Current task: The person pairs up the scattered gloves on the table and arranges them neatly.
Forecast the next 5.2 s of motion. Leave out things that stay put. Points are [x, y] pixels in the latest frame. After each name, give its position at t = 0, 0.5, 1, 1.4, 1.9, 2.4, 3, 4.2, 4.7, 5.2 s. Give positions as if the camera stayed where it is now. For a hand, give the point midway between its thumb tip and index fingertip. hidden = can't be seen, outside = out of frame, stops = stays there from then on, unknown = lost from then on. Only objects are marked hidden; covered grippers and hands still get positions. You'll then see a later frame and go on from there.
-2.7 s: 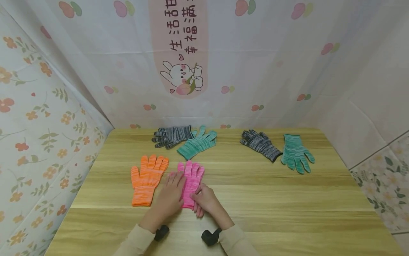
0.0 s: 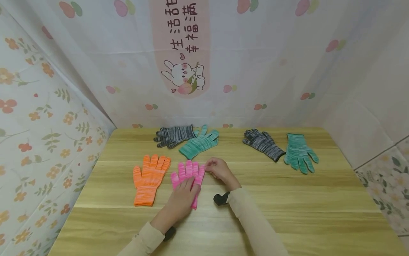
teal knit glove: [199, 144] [199, 144] [199, 144] [199, 144] [199, 144] [199, 144] [199, 144] [224, 147] [228, 153] [224, 169]
left hand: [197, 191] [195, 193] [190, 208] [183, 208] [177, 206] [178, 205] [188, 195] [210, 162] [223, 177] [223, 194]
right hand: [207, 169] [207, 168] [205, 177] [197, 193] [192, 192] [192, 192] [199, 178] [217, 158] [230, 170] [231, 186]

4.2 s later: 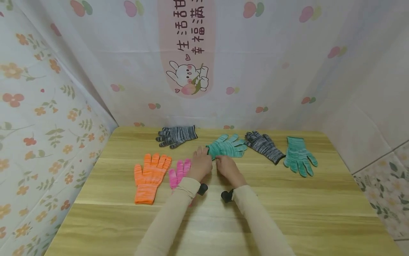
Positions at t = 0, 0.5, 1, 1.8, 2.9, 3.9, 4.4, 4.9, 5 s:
teal knit glove: [226, 148] [229, 154] [225, 169] [220, 178] stops
left hand: [212, 162] [223, 177] [224, 194] [214, 205] [215, 207] [219, 194] stops
right hand: [218, 159] [231, 170] [231, 187] [229, 195] [230, 196] [229, 190] [229, 188] [248, 182] [259, 180]

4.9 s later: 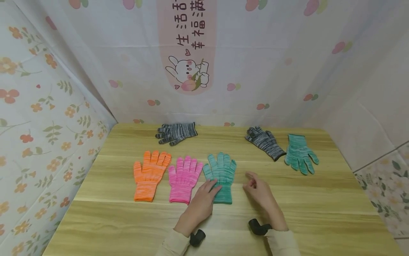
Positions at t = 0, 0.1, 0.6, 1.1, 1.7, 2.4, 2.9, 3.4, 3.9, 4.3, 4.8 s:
teal knit glove: [299, 153] [299, 153] [299, 153] [299, 154] [293, 174] [277, 187] [265, 177] [260, 185] [257, 173] [246, 153] [227, 147]
right hand: [249, 180] [259, 178] [297, 170] [291, 168] [281, 187] [287, 170] [288, 181] [276, 208] [270, 185] [259, 144] [238, 147]

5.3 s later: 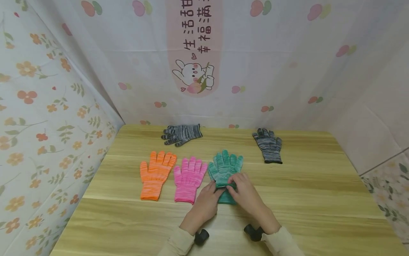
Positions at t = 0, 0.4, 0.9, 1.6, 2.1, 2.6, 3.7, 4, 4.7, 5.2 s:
teal knit glove: [225, 170] [225, 172] [225, 176] stops
left hand: [223, 194] [220, 193] [219, 196] [219, 195] [221, 193] [221, 196] [222, 186] [222, 186] [226, 189] [227, 189]
right hand: [230, 186] [232, 193] [232, 200] [231, 204] [232, 202] [234, 199] [232, 196] [232, 188] [225, 160] [222, 161]

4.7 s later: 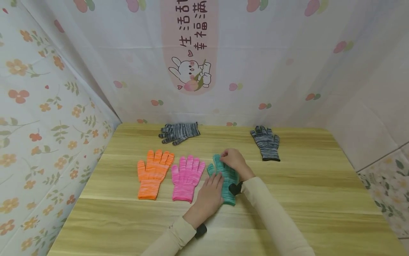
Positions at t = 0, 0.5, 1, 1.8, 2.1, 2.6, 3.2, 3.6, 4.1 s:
left hand: [224, 187] [225, 187] [226, 187] [230, 188] [231, 188] stops
right hand: [223, 159] [220, 159] [230, 155] [226, 156] [231, 154] [235, 162] [235, 158] [241, 162] [243, 163]

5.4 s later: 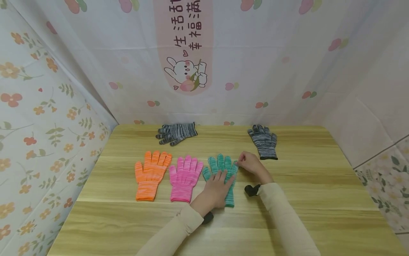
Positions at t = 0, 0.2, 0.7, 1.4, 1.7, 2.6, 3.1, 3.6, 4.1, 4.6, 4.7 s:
left hand: [232, 189] [227, 189] [222, 204] [221, 202] [220, 200] [213, 196] [198, 194] [198, 193] [210, 198] [216, 201] [216, 200]
right hand: [240, 163] [238, 161] [218, 163] [216, 161] [217, 161] [228, 187] [227, 188] stops

